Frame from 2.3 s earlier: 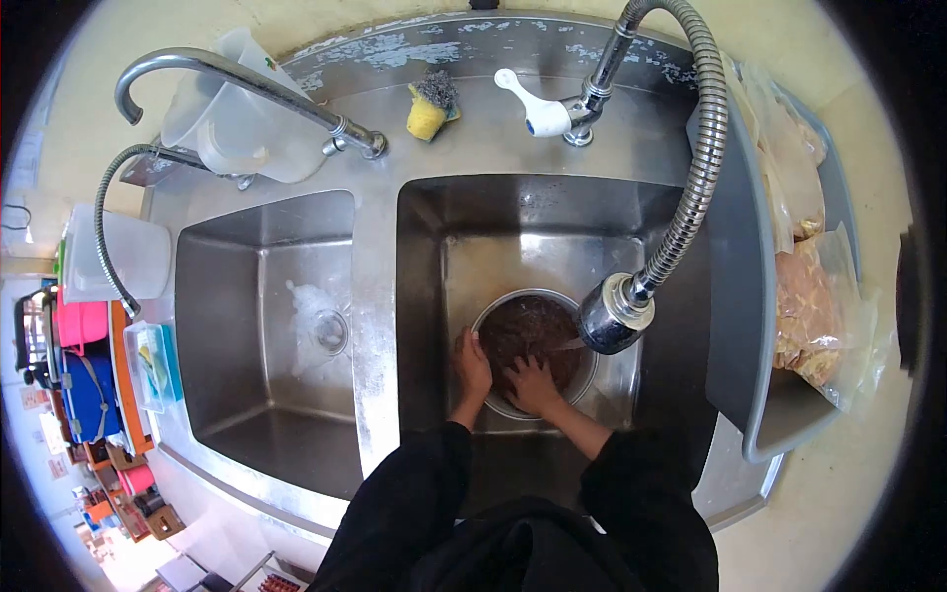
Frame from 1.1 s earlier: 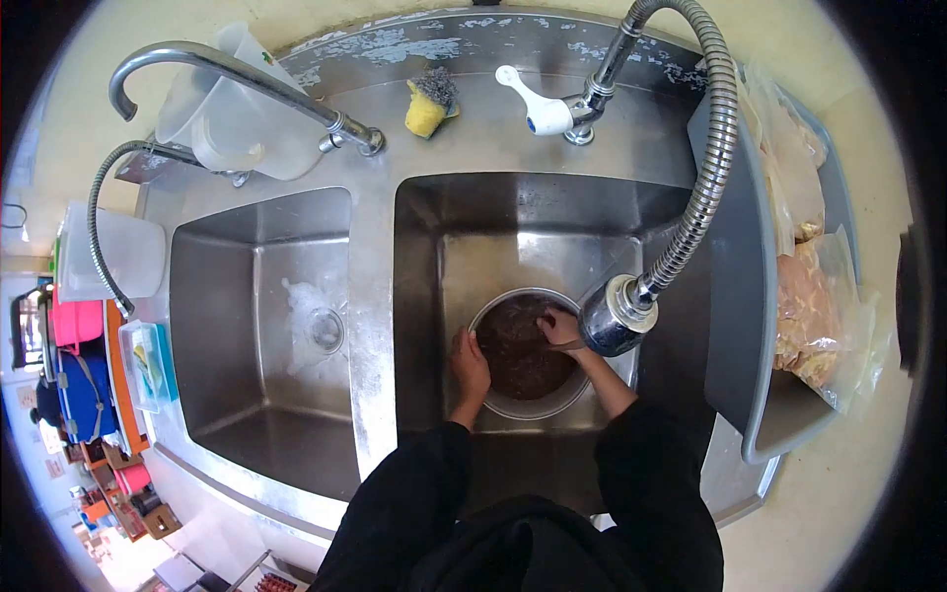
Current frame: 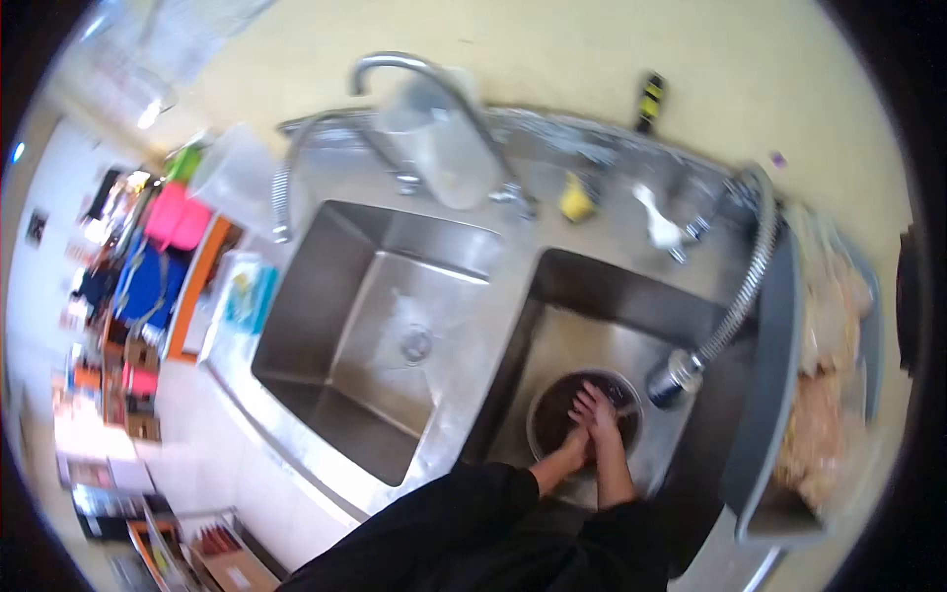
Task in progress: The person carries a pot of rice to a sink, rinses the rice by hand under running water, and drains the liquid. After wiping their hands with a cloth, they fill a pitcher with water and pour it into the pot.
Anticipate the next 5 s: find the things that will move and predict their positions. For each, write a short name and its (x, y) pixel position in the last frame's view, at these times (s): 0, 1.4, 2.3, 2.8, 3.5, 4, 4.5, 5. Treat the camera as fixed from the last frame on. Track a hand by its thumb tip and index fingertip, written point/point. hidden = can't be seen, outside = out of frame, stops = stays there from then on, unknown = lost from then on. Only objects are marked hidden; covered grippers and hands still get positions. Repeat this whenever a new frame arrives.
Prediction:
metal pot of red rice: (583, 419) (586, 440) (401, 467) (386, 452) (395, 452) (366, 477) (403, 455) (408, 455)
left hand: (589, 410)/(593, 412) (532, 432)/(530, 418) (305, 455)/(290, 456) (287, 439)/(274, 440) (289, 440)/(278, 442) (294, 443)/(280, 445) (299, 447)/(285, 449) (306, 448)/(292, 451)
right hand: (594, 389)/(586, 383) (647, 429)/(651, 430) (519, 449)/(518, 429) (498, 434)/(497, 413) (502, 432)/(504, 412) unknown

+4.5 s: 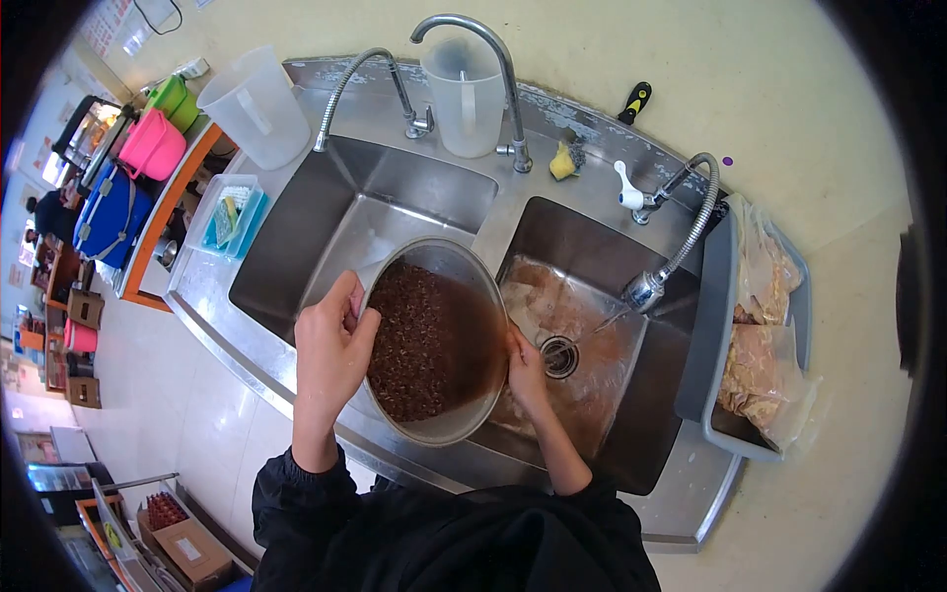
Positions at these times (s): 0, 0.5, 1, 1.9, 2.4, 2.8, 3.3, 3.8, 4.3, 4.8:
metal pot of red rice: (434, 342) (438, 342) (439, 343) (440, 342) (443, 344) (454, 338) (575, 347) (545, 359) stops
left hand: (367, 310)/(351, 313) (375, 311)/(361, 314) (388, 312)/(373, 316) (404, 315)/(388, 321) (410, 317)/(395, 323) (387, 308)/(373, 311) (528, 336)/(519, 331) (500, 358)/(494, 347) (500, 344)/(502, 329) (504, 337)/(504, 323)
right hand: (509, 337)/(507, 322) (509, 336)/(505, 323) (511, 337)/(506, 327) (512, 339)/(506, 328) (512, 339)/(505, 330) (531, 335)/(528, 326) (630, 343)/(630, 337) (591, 353)/(594, 338) (520, 351)/(535, 339) (535, 332)/(557, 329)

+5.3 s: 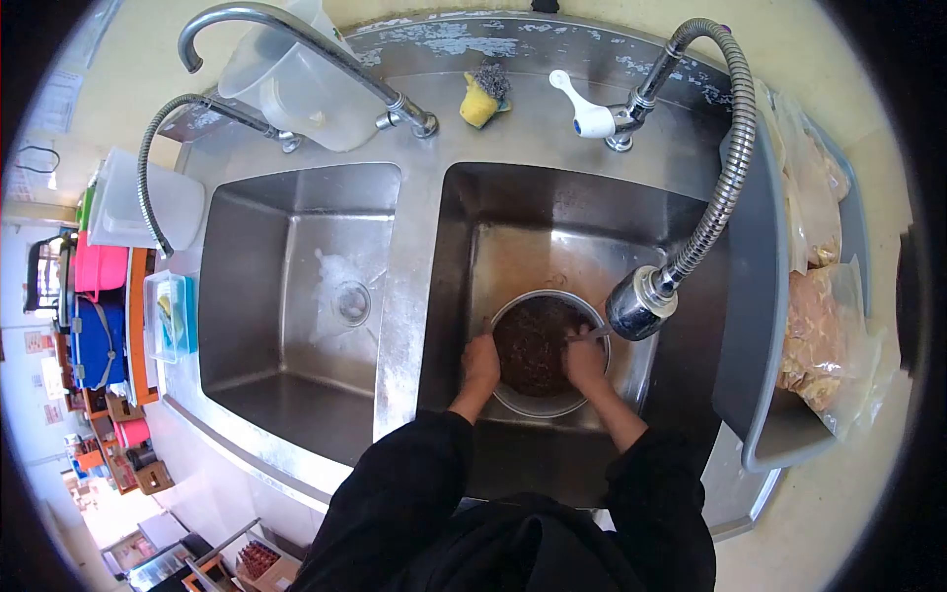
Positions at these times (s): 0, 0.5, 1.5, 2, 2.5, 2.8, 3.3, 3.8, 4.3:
metal pot of red rice: (546, 352) (549, 353) (547, 353) (543, 354) (541, 356) (543, 353) (543, 351) (556, 385) (390, 490)
left hand: (485, 343)/(483, 318) (488, 343)/(485, 326) (491, 340)/(488, 319) (489, 336)/(485, 319) (490, 341)/(487, 320) (492, 342)/(496, 340) (487, 365)/(478, 347) (483, 389)/(475, 378) (281, 486)/(269, 498)
right hand: (552, 358)/(562, 331) (514, 372)/(517, 335) (512, 386)/(508, 362) (523, 350)/(540, 341) (547, 337)/(551, 321) (537, 313)/(543, 313) (605, 320)/(610, 307) (635, 354)/(638, 351) (540, 435)/(535, 411)

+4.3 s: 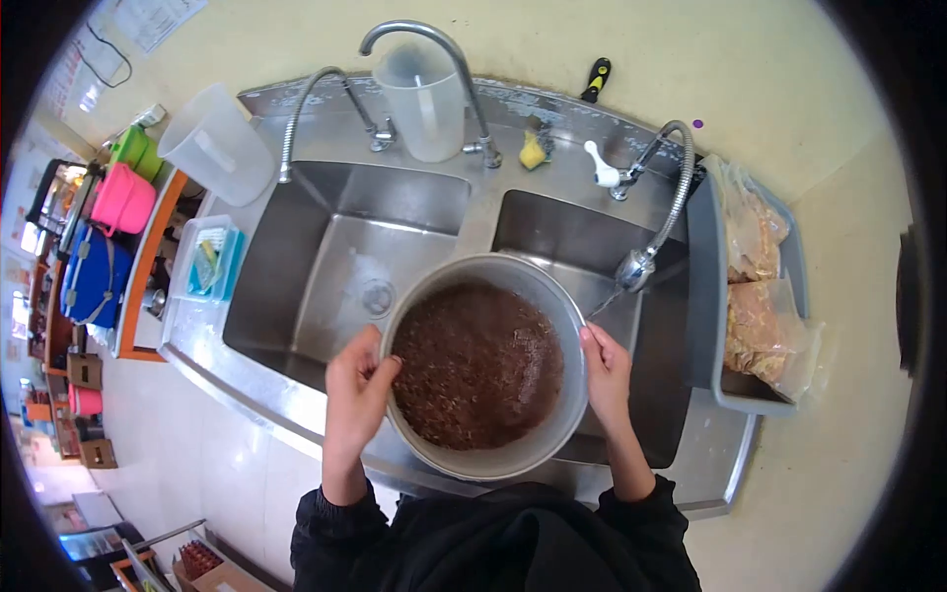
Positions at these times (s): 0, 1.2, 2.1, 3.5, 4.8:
metal pot of red rice: (485, 367) (418, 369) (427, 372) (426, 387) (749, 509)
left hand: (394, 359)/(379, 369) (347, 337)/(336, 341) (373, 333)/(362, 336) (365, 347)/(354, 349) (696, 470)/(687, 470)
right hand: (585, 333)/(575, 328) (503, 342)/(495, 333) (508, 343)/(498, 340) (507, 346)/(502, 341) (786, 482)/(775, 489)

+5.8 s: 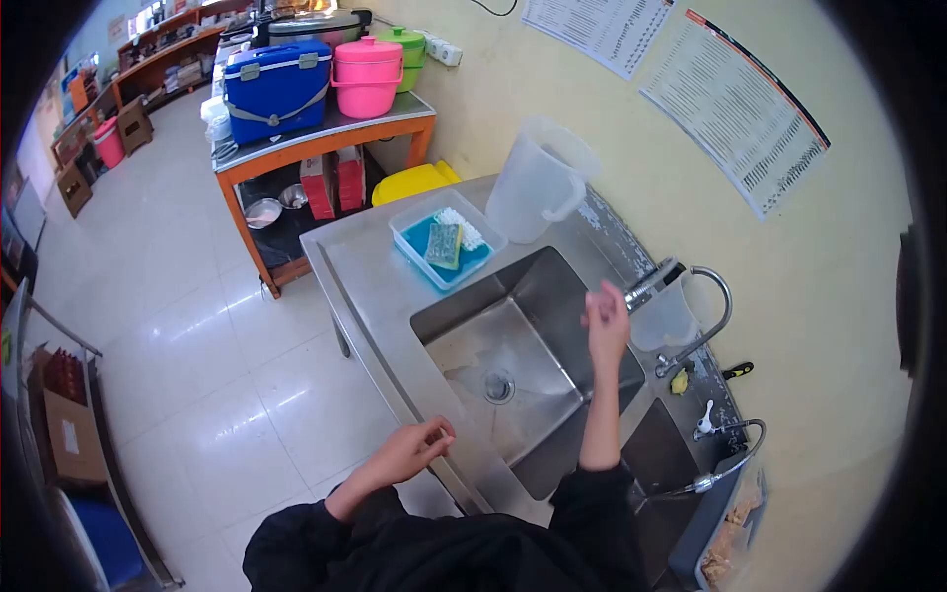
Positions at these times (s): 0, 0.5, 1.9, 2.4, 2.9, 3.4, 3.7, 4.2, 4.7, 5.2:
large translucent measuring pitcher: (539, 181) (553, 186) (850, 294) (848, 327) (816, 396) (687, 508) (670, 512) (667, 495) (652, 512) (660, 484)
left hand: (451, 441)/(451, 437) (310, 381)/(312, 384) (456, 407)/(458, 405) (455, 424)/(456, 421) (475, 439)/(478, 435) (547, 501)/(545, 497) (550, 530)/(547, 527) (548, 538)/(546, 533) (610, 554)/(608, 548) outside
right hand: (590, 299)/(603, 288) (591, 154)/(599, 167) unknown

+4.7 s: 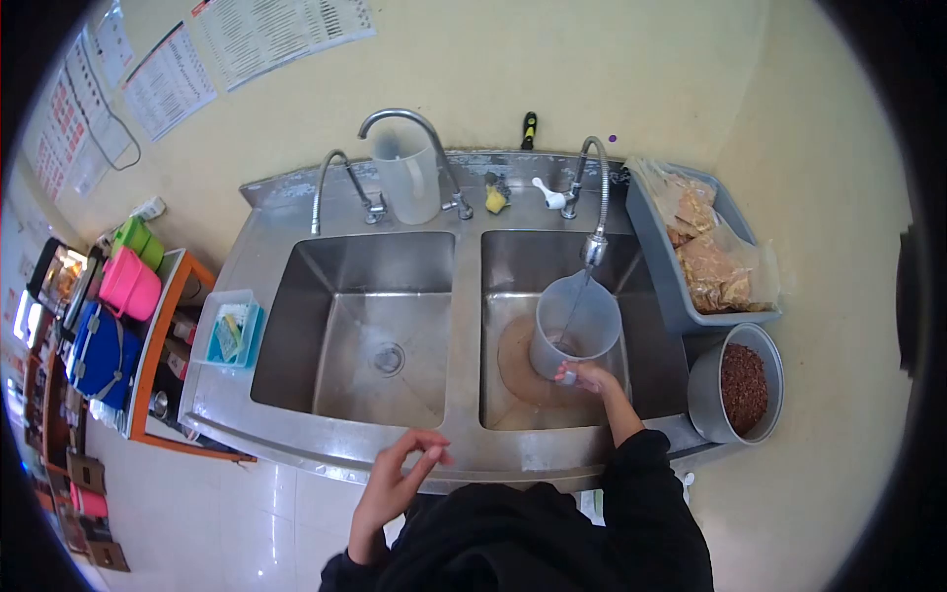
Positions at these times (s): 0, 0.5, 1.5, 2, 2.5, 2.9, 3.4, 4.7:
large translucent measuring pitcher: (574, 326) (554, 296) (519, 359) stops
light blue cloth: hidden hidden hidden hidden hidden (217, 563) (208, 533) (250, 580)
left hand: (441, 453)/(442, 445) outside/(457, 533) unknown

